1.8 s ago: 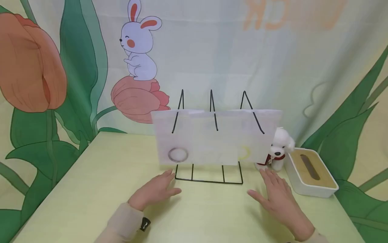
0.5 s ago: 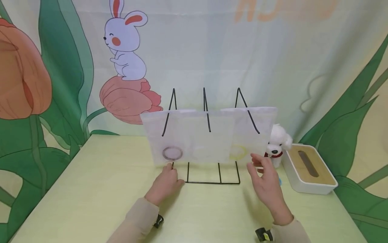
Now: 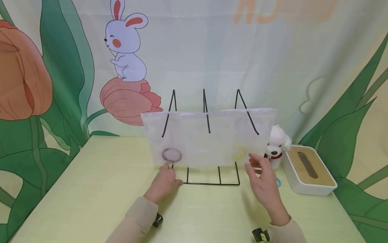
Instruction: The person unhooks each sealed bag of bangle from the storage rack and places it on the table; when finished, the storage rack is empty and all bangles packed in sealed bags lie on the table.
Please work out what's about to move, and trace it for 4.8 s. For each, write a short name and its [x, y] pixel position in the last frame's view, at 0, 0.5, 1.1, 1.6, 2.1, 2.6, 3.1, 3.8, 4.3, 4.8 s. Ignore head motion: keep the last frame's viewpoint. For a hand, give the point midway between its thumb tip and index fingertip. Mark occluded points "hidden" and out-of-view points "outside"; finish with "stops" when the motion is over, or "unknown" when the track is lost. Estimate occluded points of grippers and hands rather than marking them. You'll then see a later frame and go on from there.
translucent sealed bag with yellow bangle: [248, 136] [248, 136] [248, 136] [248, 136] [247, 136] [248, 139] [248, 140] [248, 141] [249, 142] [251, 144]
right hand: [243, 156] [232, 152] [236, 146] [258, 142] [255, 145] [252, 149] [248, 151] [250, 154] [252, 155] [254, 156]

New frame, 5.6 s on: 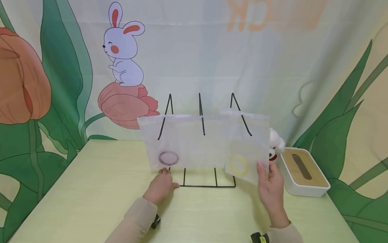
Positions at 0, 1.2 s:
translucent sealed bag with yellow bangle: [247, 148] [251, 160]
right hand: [254, 159] [263, 172]

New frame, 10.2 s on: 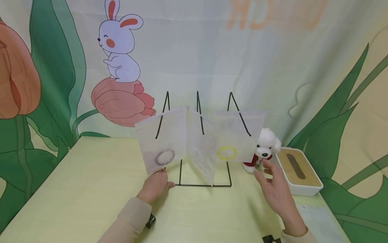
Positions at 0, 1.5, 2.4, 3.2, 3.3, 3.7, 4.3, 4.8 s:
translucent sealed bag with yellow bangle: [239, 136] [239, 136] [239, 141] [239, 142] [239, 142] [239, 145] [241, 152] [243, 159]
right hand: [254, 161] [250, 145] [241, 151] [243, 159] [243, 159] [244, 160] [249, 164] [250, 165]

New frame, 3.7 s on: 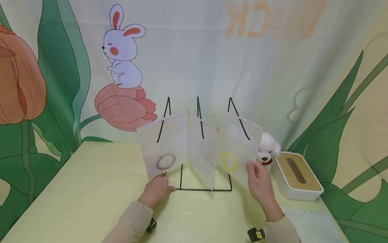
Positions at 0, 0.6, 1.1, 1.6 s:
translucent sealed bag with yellow bangle: [239, 148] [241, 155] [243, 162] [246, 171]
right hand: [244, 163] [249, 168] [250, 168] [255, 172]

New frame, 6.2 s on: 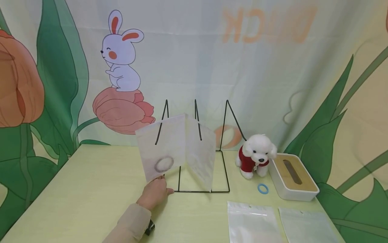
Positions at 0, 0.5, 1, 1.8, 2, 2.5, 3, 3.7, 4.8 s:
translucent sealed bag with pale clear bangle: [200, 153] [200, 153] [200, 153] [200, 153] [200, 153] [200, 153] [201, 154] [201, 158] [204, 171]

